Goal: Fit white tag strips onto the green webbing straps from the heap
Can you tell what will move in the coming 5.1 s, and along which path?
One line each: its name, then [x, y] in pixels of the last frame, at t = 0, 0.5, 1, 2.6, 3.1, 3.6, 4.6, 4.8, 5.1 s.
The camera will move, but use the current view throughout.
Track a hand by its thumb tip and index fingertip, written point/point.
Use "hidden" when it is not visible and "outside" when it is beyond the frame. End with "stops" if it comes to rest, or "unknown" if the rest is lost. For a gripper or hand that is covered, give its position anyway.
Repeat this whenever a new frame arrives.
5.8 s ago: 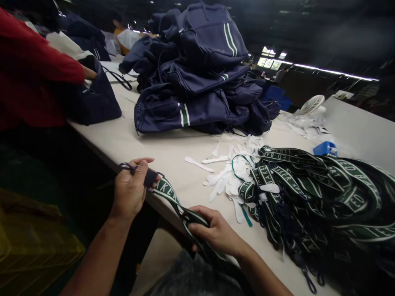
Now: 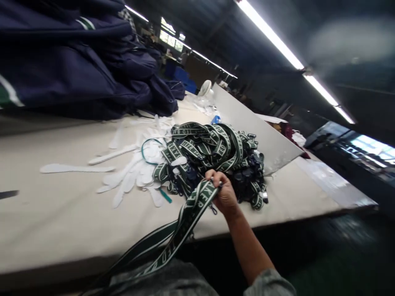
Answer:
green lettered webbing strap: [179, 230] [135, 227] [146, 217] [157, 248] [173, 212] [155, 239] [139, 240] [115, 249] [131, 228]
right hand: [210, 184]/[218, 188] [145, 208]/[157, 216] [168, 186]/[182, 192] [246, 177]/[249, 174] unknown

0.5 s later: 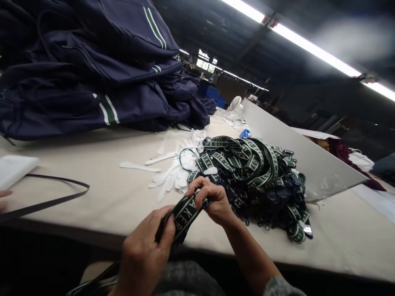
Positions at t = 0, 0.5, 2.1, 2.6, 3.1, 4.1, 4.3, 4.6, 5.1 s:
green lettered webbing strap: [182, 217] [188, 211] [196, 241] [207, 213] [189, 236] [175, 234] [165, 232] [175, 218] [170, 218]
left hand: [174, 223]/[175, 209] [177, 218]/[173, 204] [130, 227]/[139, 228] [142, 228]/[137, 229] [127, 238]/[120, 247] [92, 259]/[115, 234] [116, 250]/[122, 229] [141, 236]/[136, 220] [150, 223]/[140, 210]
right hand: [191, 202]/[199, 212] [208, 188]/[217, 196] [281, 194]/[286, 190] unknown

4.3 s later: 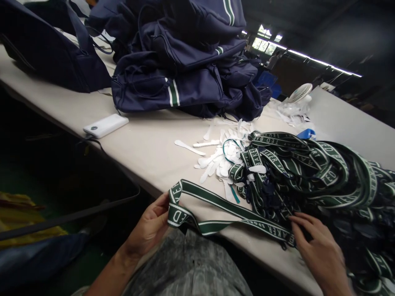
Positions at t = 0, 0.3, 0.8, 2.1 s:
green lettered webbing strap: [213, 212] [223, 204] [216, 202] [217, 228]
left hand: [177, 210]/[179, 195] [194, 208]/[190, 192] [200, 199]/[192, 184] [213, 218]/[211, 210]
right hand: [290, 226]/[286, 221] [198, 226]/[200, 215] [212, 212]/[204, 199] [234, 186]/[226, 181]

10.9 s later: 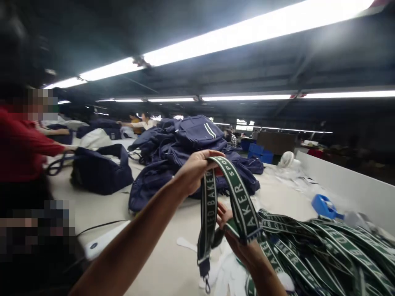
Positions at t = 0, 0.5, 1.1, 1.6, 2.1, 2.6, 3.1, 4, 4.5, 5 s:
green lettered webbing strap: [233, 193] [212, 210] [198, 215] [195, 219] [199, 228] [224, 258] [208, 250] [205, 270] [199, 285] [211, 264]
left hand: [227, 160]/[225, 157] [205, 169]/[204, 164] [191, 173]/[190, 174] [184, 180]/[184, 182] [182, 185]/[182, 185] [186, 248]/[194, 228] [197, 256]/[204, 255] [209, 256]/[211, 249] [203, 255]/[210, 262] [214, 287]/[212, 266]

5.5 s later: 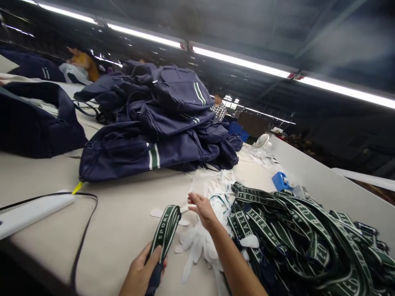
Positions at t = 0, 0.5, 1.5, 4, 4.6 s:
green lettered webbing strap: [164, 238] [152, 233] [177, 242] [173, 279] [170, 285]
white tag strip: hidden [188, 186] [197, 247] [167, 267] [165, 272]
left hand: [165, 244]/[165, 254] [153, 239]/[157, 245] [176, 256]/[175, 254] [165, 266]/[166, 275] [163, 266]/[164, 280]
right hand: [191, 194]/[188, 197] [188, 185]/[189, 188] [184, 248]/[182, 249] unknown

